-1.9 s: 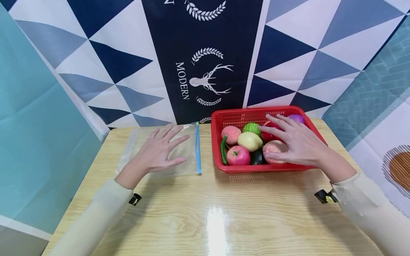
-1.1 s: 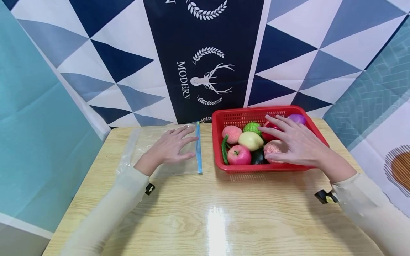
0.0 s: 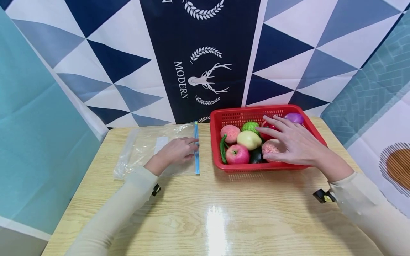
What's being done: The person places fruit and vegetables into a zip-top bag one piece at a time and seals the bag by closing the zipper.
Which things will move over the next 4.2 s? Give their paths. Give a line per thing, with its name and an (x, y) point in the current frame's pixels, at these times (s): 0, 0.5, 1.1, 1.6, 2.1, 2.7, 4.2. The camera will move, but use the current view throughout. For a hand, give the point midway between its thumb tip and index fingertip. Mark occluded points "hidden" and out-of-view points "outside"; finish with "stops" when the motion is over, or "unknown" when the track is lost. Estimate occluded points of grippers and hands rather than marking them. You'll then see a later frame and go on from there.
clear zip-top bag with blue zipper: (158, 151) (159, 151) (163, 150) (169, 152) (170, 154) (170, 154) (180, 153)
pink and cream peach: (274, 150) (274, 150) (274, 150) (274, 150) (273, 150) (273, 150) (231, 139)
left hand: (200, 153) (199, 154) (198, 150) (201, 149) (200, 150) (199, 150) (209, 152)
right hand: (268, 144) (268, 144) (271, 145) (270, 147) (271, 152) (272, 152) (235, 139)

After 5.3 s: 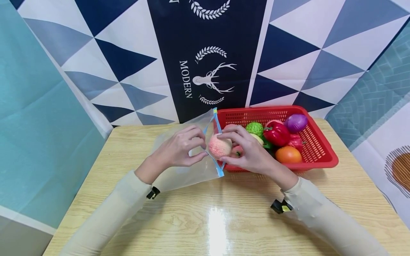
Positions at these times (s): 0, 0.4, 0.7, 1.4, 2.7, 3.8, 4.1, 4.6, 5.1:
pink and cream peach: (220, 146) (215, 145) (214, 146) (163, 176) stops
red bell pepper: (277, 134) (277, 134) (277, 134) (277, 134) (272, 130) (273, 130) (268, 127) (251, 128) (233, 132)
left hand: (212, 151) (211, 152) (211, 151) (208, 150) (198, 147) stops
right hand: (227, 150) (228, 151) (228, 152) (232, 154) (267, 131) (275, 132) (270, 129) (255, 128) (237, 134)

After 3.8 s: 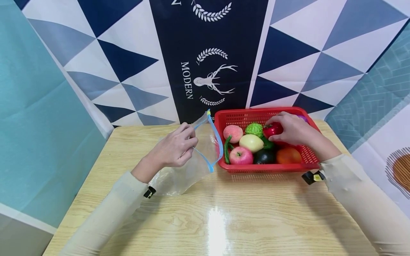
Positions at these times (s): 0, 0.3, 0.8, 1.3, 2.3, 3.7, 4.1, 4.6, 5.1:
red bell pepper: (274, 131) (269, 128) (252, 128) (234, 132) (214, 145) (187, 174) stops
right hand: (275, 133) (270, 130) (255, 129) (238, 134) (219, 147) (236, 138) (239, 136) (234, 138) (237, 139)

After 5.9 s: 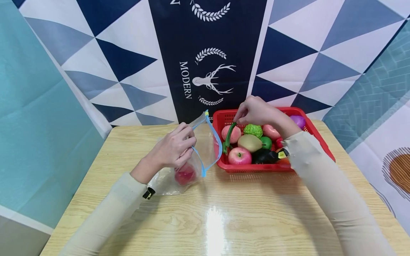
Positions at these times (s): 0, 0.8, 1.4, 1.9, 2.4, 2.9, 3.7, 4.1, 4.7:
green chili peppers: (228, 137) (233, 120) (212, 133) (210, 144) (198, 148) stops
right hand: (244, 122) (258, 105) (235, 121) (227, 133) (226, 133) (233, 128) (232, 128) (233, 132) (235, 132)

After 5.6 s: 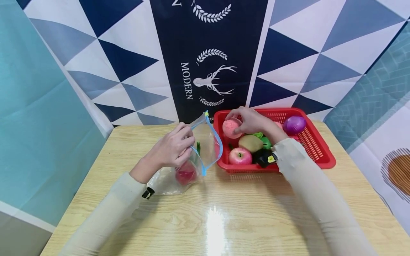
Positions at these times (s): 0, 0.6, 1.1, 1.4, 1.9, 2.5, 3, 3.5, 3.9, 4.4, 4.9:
pink peach: (232, 128) (229, 128) (226, 131) (223, 138) (219, 145) (197, 157) stops
right hand: (237, 126) (235, 127) (232, 132) (227, 139) (223, 146) (225, 143) (236, 136) (245, 135) (246, 140) (250, 150) (249, 149)

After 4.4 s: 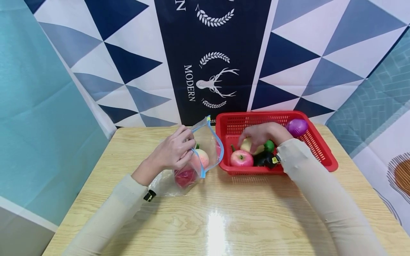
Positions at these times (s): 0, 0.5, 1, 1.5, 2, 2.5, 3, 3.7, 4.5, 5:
pale yellow pear: (251, 146) (248, 145) (249, 144) (243, 138) (230, 139) (217, 143) (214, 143) (206, 145) stops
right hand: (252, 152) (251, 150) (251, 147) (246, 140) (235, 142) (224, 146) (219, 144) (228, 135) (240, 156) (240, 159)

